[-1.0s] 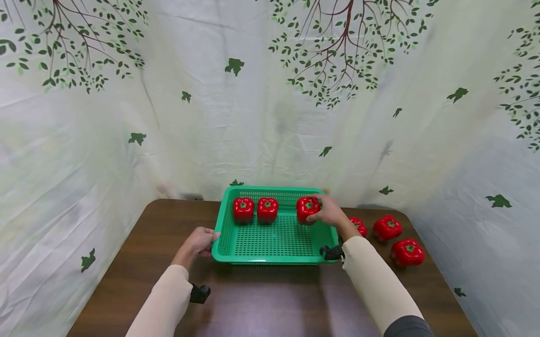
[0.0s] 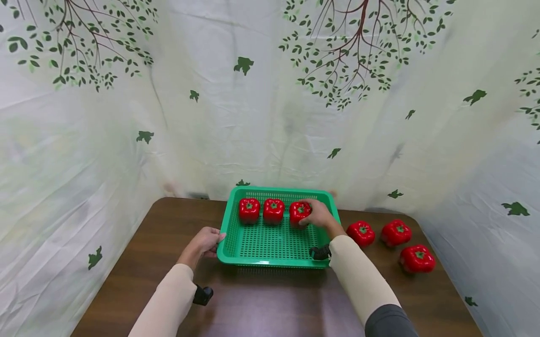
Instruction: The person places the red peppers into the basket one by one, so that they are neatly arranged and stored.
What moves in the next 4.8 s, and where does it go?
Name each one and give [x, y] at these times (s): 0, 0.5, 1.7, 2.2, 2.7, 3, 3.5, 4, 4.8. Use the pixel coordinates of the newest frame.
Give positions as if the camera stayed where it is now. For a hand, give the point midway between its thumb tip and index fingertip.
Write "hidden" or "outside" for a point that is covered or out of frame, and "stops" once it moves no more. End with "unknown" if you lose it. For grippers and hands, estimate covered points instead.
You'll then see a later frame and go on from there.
right hand: [291, 211] [289, 210] [291, 209] [299, 210] [311, 217] [322, 220] [336, 222] [347, 229] [353, 234]

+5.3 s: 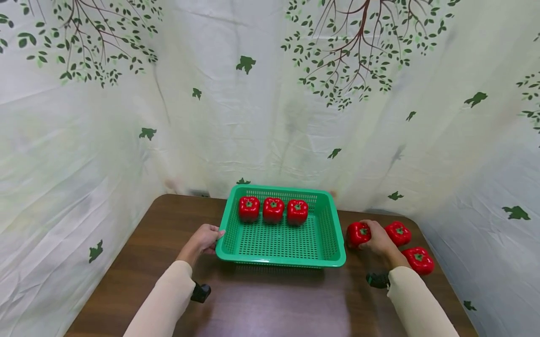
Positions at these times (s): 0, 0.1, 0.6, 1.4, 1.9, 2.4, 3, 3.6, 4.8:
red bell pepper: [359, 234] [359, 234] [360, 229] [367, 221] [357, 214] [336, 214] [310, 215] [286, 218] [256, 230]
right hand: [352, 234] [351, 234] [351, 227] [359, 217] [348, 210] [328, 211] [299, 211] [275, 215] [247, 227]

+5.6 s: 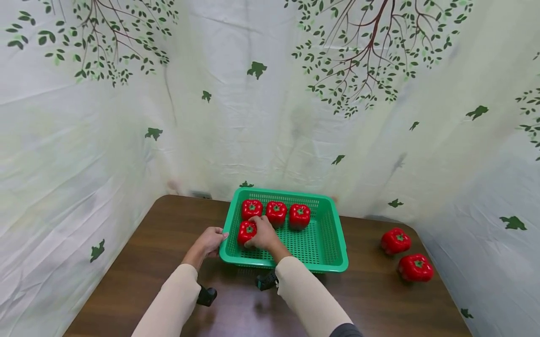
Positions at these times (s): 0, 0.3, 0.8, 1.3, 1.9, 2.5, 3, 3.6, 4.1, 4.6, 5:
right hand: [239, 232] [237, 231] [242, 232] [256, 231] [276, 234] [299, 241] [316, 242] [346, 245] [374, 246] [392, 249] [400, 260]

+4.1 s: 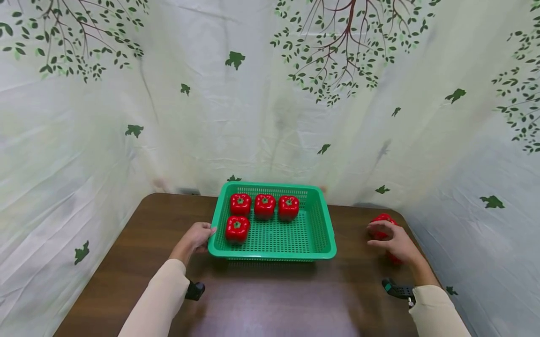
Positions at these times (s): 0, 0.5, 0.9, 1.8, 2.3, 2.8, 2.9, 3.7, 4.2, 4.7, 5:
red bell pepper: [398, 253] [398, 253] [400, 249] [401, 252] [395, 257] [385, 253] [382, 250] [365, 243] [358, 236] [339, 226] [327, 221]
right hand: [361, 233] [378, 236] [385, 246] [395, 252] [386, 255] [375, 250] [373, 248] [356, 238] [348, 233] [329, 223] [318, 218]

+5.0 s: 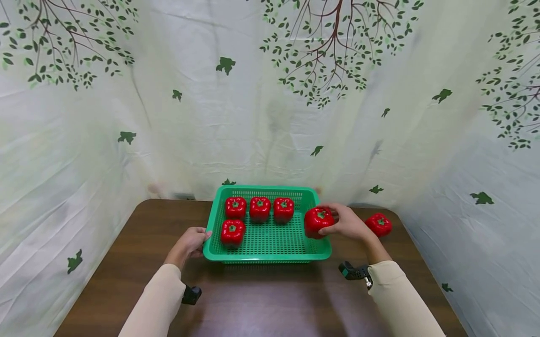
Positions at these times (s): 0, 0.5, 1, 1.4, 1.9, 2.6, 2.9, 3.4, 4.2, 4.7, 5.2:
red bell pepper: [319, 222] [304, 221] [288, 221] [281, 223] [269, 223] [259, 230] stops
right hand: [311, 219] [294, 218] [280, 219] [272, 220] [260, 222] [250, 229] [249, 229] [250, 229] [274, 225] [287, 228] [315, 223]

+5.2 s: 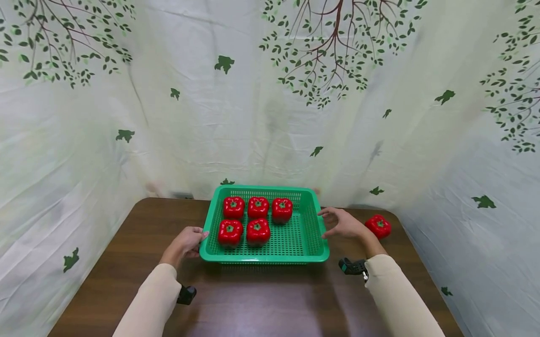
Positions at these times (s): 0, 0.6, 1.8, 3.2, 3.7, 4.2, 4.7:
red bell pepper: [378, 227] [378, 227] [373, 228] [372, 230] [367, 227] [357, 224] [346, 218]
right hand: [313, 224] [344, 222] [366, 229] [368, 229] [361, 226] [352, 222] [343, 216]

